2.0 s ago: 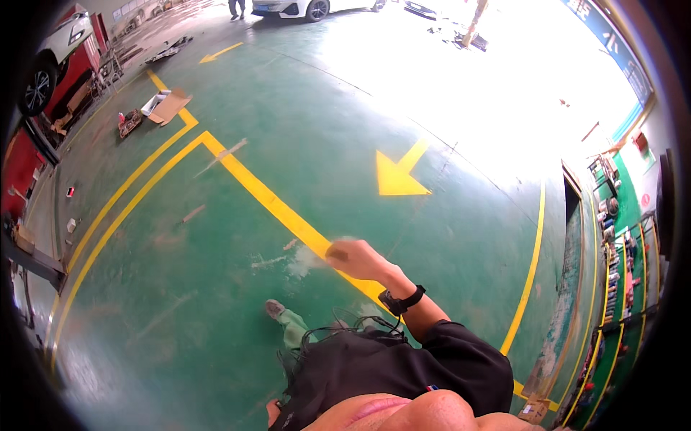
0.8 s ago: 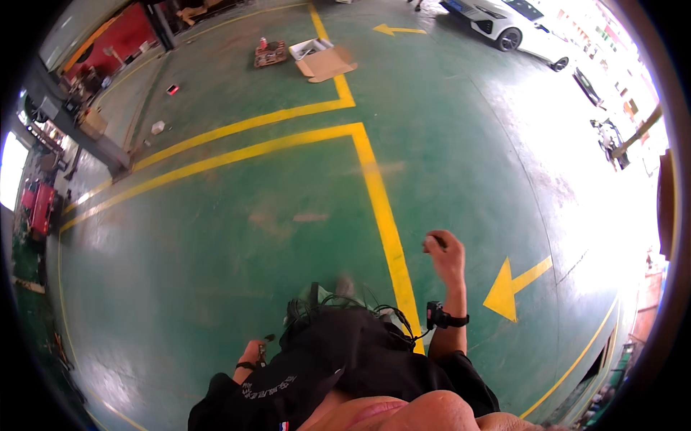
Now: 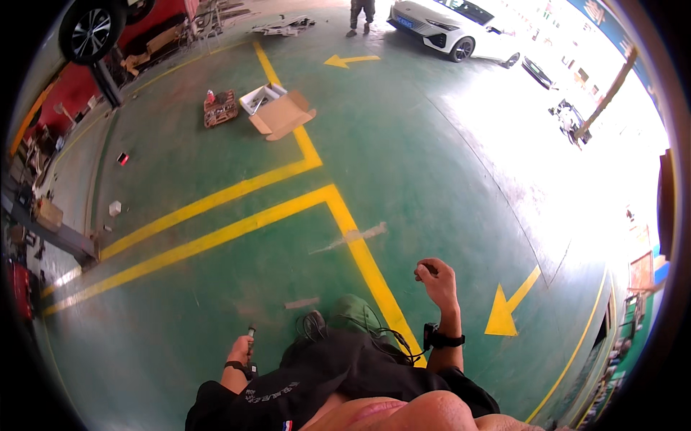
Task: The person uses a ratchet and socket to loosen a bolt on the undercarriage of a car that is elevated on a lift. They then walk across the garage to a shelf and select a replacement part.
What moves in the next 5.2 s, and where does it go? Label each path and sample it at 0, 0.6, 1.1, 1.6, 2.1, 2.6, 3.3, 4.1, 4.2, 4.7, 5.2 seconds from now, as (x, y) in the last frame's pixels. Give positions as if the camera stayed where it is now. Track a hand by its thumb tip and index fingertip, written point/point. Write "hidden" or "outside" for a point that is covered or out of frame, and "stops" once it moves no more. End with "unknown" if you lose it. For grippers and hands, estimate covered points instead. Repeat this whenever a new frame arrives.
chrome ratchet wrench with black grip and socket: (250, 338) hidden hidden (276, 172) (289, 150) (291, 145) (289, 145) (288, 142) (288, 141) (329, 86) (366, 60)
left hand: (251, 337)/(250, 343) (257, 291)/(256, 296) (260, 238)/(263, 242) (278, 171)/(274, 172) (292, 143)/(291, 147) (292, 142)/(290, 145) (290, 142)/(288, 144) (291, 138)/(288, 141) (292, 137)/(289, 139) (320, 88)/(320, 90) (358, 47)/(360, 50)
right hand: (422, 266)/(420, 265) (419, 177)/(418, 178) (404, 135)/(404, 137) (413, 105)/(414, 108) (415, 80)/(415, 82) (408, 75)/(407, 77) (406, 74)/(407, 77) (407, 75)/(407, 78) (407, 75)/(407, 78) (380, 67)/(382, 66) (372, 70)/(376, 71)

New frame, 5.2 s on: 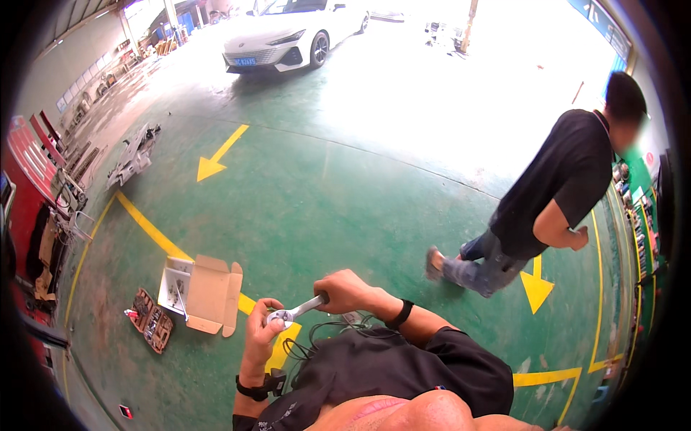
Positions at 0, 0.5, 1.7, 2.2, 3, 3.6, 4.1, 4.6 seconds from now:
chrome ratchet wrench with black grip and socket: (302, 308) (307, 301) (342, 302) (399, 364) outside outside hidden hidden
left hand: (281, 320)/(280, 307) (286, 305)/(272, 293) (338, 307)/(330, 303) (379, 360)/(370, 350) outside/(496, 430) outside unknown
right hand: (319, 305)/(324, 296) (316, 304)/(325, 297) (341, 313)/(345, 294) (404, 373)/(419, 366) outside unknown

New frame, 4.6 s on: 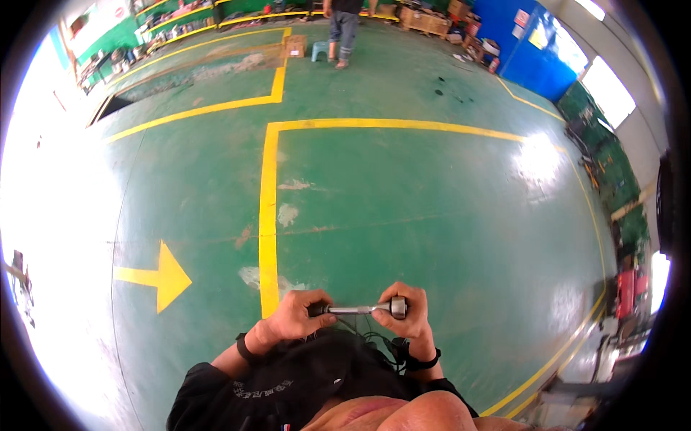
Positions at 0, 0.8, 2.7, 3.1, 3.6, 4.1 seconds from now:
chrome ratchet wrench with black grip and socket: (358, 309) (333, 116) (318, 14) (315, 9) (314, 5) (318, 2)
left hand: (334, 319)/(330, 307) (314, 116)/(317, 123) (309, 17)/(309, 21) (308, 12)/(308, 14) (310, 7)/(306, 8) (315, 3)/(312, 5)
right hand: (374, 310)/(384, 303) (341, 110)/(351, 114) (320, 9)/(324, 14) (317, 5)/(321, 9) (315, 3)/(318, 3) outside

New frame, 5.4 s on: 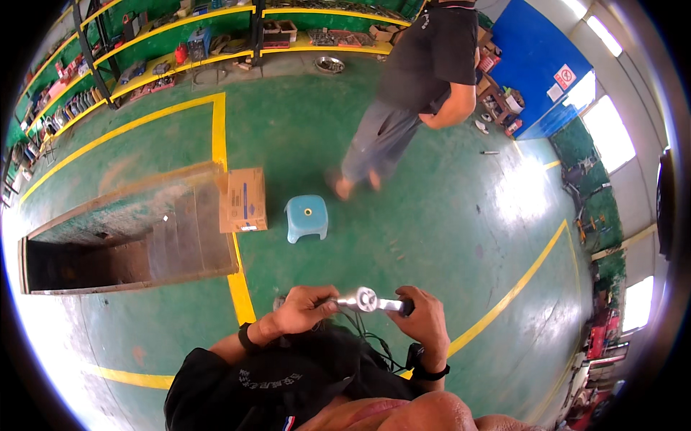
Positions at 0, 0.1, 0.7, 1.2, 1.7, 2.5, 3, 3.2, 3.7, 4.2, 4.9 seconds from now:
chrome ratchet wrench with black grip and socket: (380, 304) (385, 296) (394, 300) (391, 293) (375, 290) (374, 296) (382, 297) (381, 298) (380, 303) (369, 314) (390, 379)
left hand: (336, 306)/(336, 305) (337, 298)/(337, 301) (349, 297)/(348, 298) (351, 302)/(351, 289) (349, 282)/(345, 287) (345, 283)/(343, 295) (358, 288)/(349, 299) (353, 290)/(348, 299) (349, 296)/(350, 301) (342, 292)/(333, 302) (377, 364)/(364, 365)
right hand: (392, 309)/(401, 293) (401, 305)/(410, 293) (414, 303)/(424, 301) (408, 299)/(416, 296) (404, 295)/(410, 291) (405, 301)/(410, 295) (410, 303)/(416, 296) (408, 303)/(414, 296) (407, 307)/(413, 300) (395, 327)/(404, 322) (406, 391)/(414, 389)

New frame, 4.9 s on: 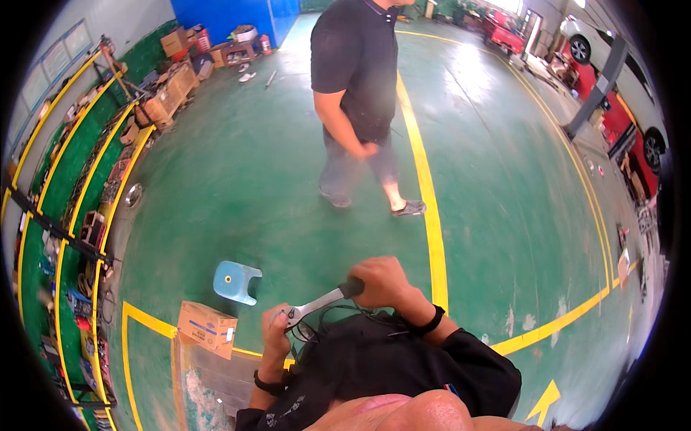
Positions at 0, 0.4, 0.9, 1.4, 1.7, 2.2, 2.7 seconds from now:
chrome ratchet wrench with black grip and socket: (321, 302) (429, 289) (504, 279) (539, 234) (550, 245) (592, 272) (606, 287)
left hand: (281, 311)/(293, 318) (401, 287)/(397, 301) (494, 261)/(484, 273) (540, 210)/(533, 216) (550, 225)/(544, 229) (600, 258)/(595, 258) (616, 273)/(612, 271)
right hand: (355, 288)/(357, 279) (455, 287)/(459, 281) (517, 291)/(521, 291) (541, 259)/(543, 262) (553, 267)/(555, 269) (587, 291)/(589, 294) (598, 301)/(599, 307)

